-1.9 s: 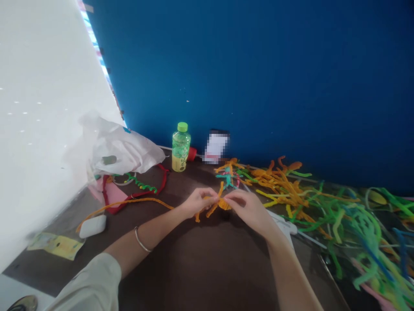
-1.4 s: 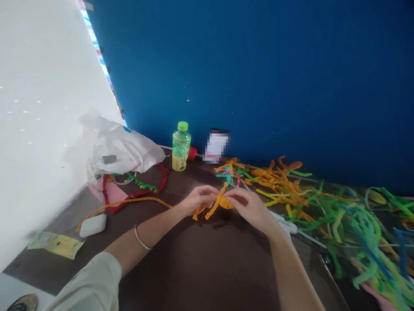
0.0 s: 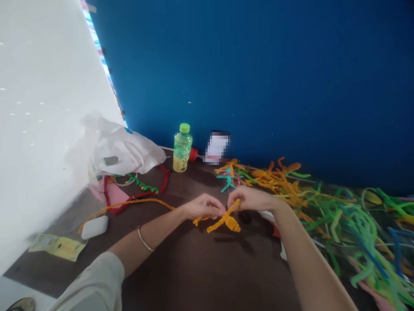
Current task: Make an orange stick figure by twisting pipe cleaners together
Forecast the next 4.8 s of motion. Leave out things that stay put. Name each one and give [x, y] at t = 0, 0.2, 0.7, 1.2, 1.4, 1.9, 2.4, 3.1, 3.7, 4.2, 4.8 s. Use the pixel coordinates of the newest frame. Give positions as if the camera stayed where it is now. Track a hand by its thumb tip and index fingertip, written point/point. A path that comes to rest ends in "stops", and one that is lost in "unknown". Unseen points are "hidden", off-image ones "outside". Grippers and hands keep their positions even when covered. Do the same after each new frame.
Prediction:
orange pipe cleaner stick figure: [223, 219] [225, 223] [224, 218] [219, 206] [220, 204] [221, 205] [225, 224] [219, 209] [219, 203] [219, 202] [219, 206]
left hand: [223, 213]/[225, 213] [226, 217]/[227, 217] [227, 213]/[225, 212] [223, 201]/[219, 204] [223, 200]/[219, 202] [221, 202]/[219, 204] [227, 219]/[227, 219] [222, 201]/[219, 205] [219, 198]/[217, 200] [219, 197]/[219, 196] [220, 201]/[220, 205]
right hand: [233, 209]/[230, 210] [232, 209]/[230, 209] [227, 203]/[222, 201] [224, 201]/[223, 206] [230, 199]/[229, 205] [229, 202]/[229, 205] [231, 211]/[228, 210] [223, 196]/[223, 200] [230, 193]/[231, 198] [228, 195]/[228, 197] [227, 198]/[227, 200]

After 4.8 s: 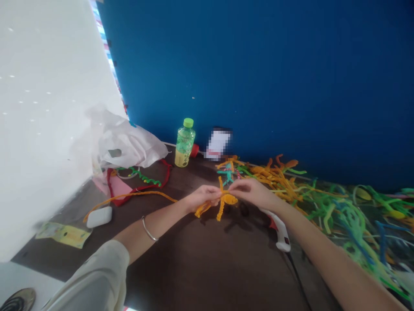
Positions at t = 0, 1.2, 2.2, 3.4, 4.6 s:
orange pipe cleaner stick figure: [221, 198] [219, 203] [222, 212] [220, 207] [222, 210]
left hand: [222, 194]/[222, 197] [223, 197]/[217, 197] [224, 206]/[226, 208] [224, 201]/[223, 203] [223, 204]/[224, 204]
right hand: [229, 191]/[228, 193] [215, 192]/[211, 193] [230, 196]/[229, 194] [220, 190]/[216, 192] [231, 193]/[228, 193]

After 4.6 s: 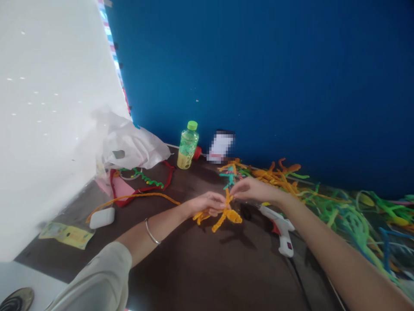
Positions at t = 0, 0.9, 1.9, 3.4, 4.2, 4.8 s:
orange pipe cleaner stick figure: [224, 213] [223, 214] [225, 208] [222, 207] [223, 203] [221, 208]
left hand: [226, 207]/[227, 207] [227, 209]/[226, 208] [226, 203]/[227, 203] [225, 202]/[225, 203] [225, 198]/[225, 197] [224, 197]/[226, 201]
right hand: [234, 197]/[230, 197] [221, 197]/[213, 199] [234, 193]/[233, 190] [230, 190]/[224, 192] [231, 193]/[231, 191] [232, 196]/[231, 193]

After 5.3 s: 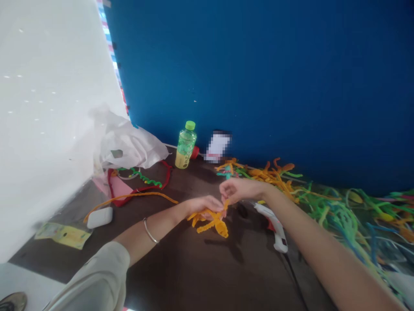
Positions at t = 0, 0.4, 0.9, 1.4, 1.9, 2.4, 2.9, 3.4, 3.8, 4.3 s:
orange pipe cleaner stick figure: [214, 220] [213, 218] [216, 206] [218, 200] [217, 204] [210, 223] [210, 222] [213, 207] stops
left hand: [223, 210]/[223, 217] [224, 211]/[225, 216] [222, 195]/[222, 199] [220, 190]/[221, 192] [221, 193]/[222, 196] [221, 216]/[224, 222] [224, 221]/[224, 227] [223, 200]/[225, 205] [223, 195]/[224, 199] [222, 196]/[223, 200]
right hand: [227, 205]/[228, 198] [225, 202]/[221, 198] [226, 189]/[221, 192] [227, 186]/[228, 189] [224, 189]/[229, 189] [228, 212]/[227, 205] [227, 215]/[223, 213] [224, 194]/[222, 194] [229, 192]/[223, 195] [225, 191]/[228, 192]

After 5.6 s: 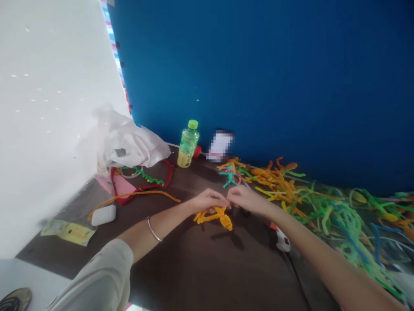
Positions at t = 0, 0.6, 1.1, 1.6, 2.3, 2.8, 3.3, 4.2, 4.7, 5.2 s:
orange pipe cleaner stick figure: [218, 215] [218, 228] [208, 239] [195, 239] [197, 228] [195, 224] [215, 215] [204, 217] [202, 216] [200, 217]
left hand: [229, 204]/[229, 207] [232, 222]/[232, 226] [227, 236]/[224, 240] [214, 233]/[210, 237] [211, 218]/[210, 223] [212, 221]/[210, 224] [217, 233]/[226, 208] [222, 217]/[219, 220] [221, 216]/[219, 217] [223, 218]/[220, 215]
right hand: [228, 199]/[232, 206] [235, 218]/[233, 224] [231, 235]/[229, 237] [228, 249]/[224, 247] [224, 221]/[222, 225] [222, 226]/[221, 223] [232, 218]/[234, 224] [228, 220]/[232, 226] [228, 222]/[228, 227] [224, 223]/[224, 224]

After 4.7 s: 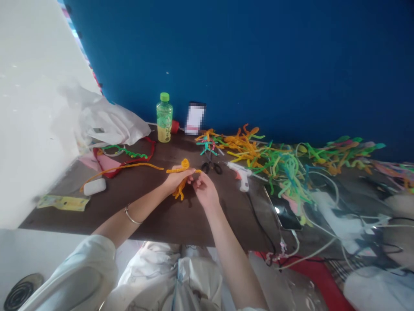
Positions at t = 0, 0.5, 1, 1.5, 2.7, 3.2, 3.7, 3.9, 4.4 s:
right hand: [201, 174]/[202, 177] [198, 175]/[198, 176] [200, 175]/[200, 174] [200, 175]/[200, 179] [200, 176]/[200, 175] [198, 171]/[197, 170] stops

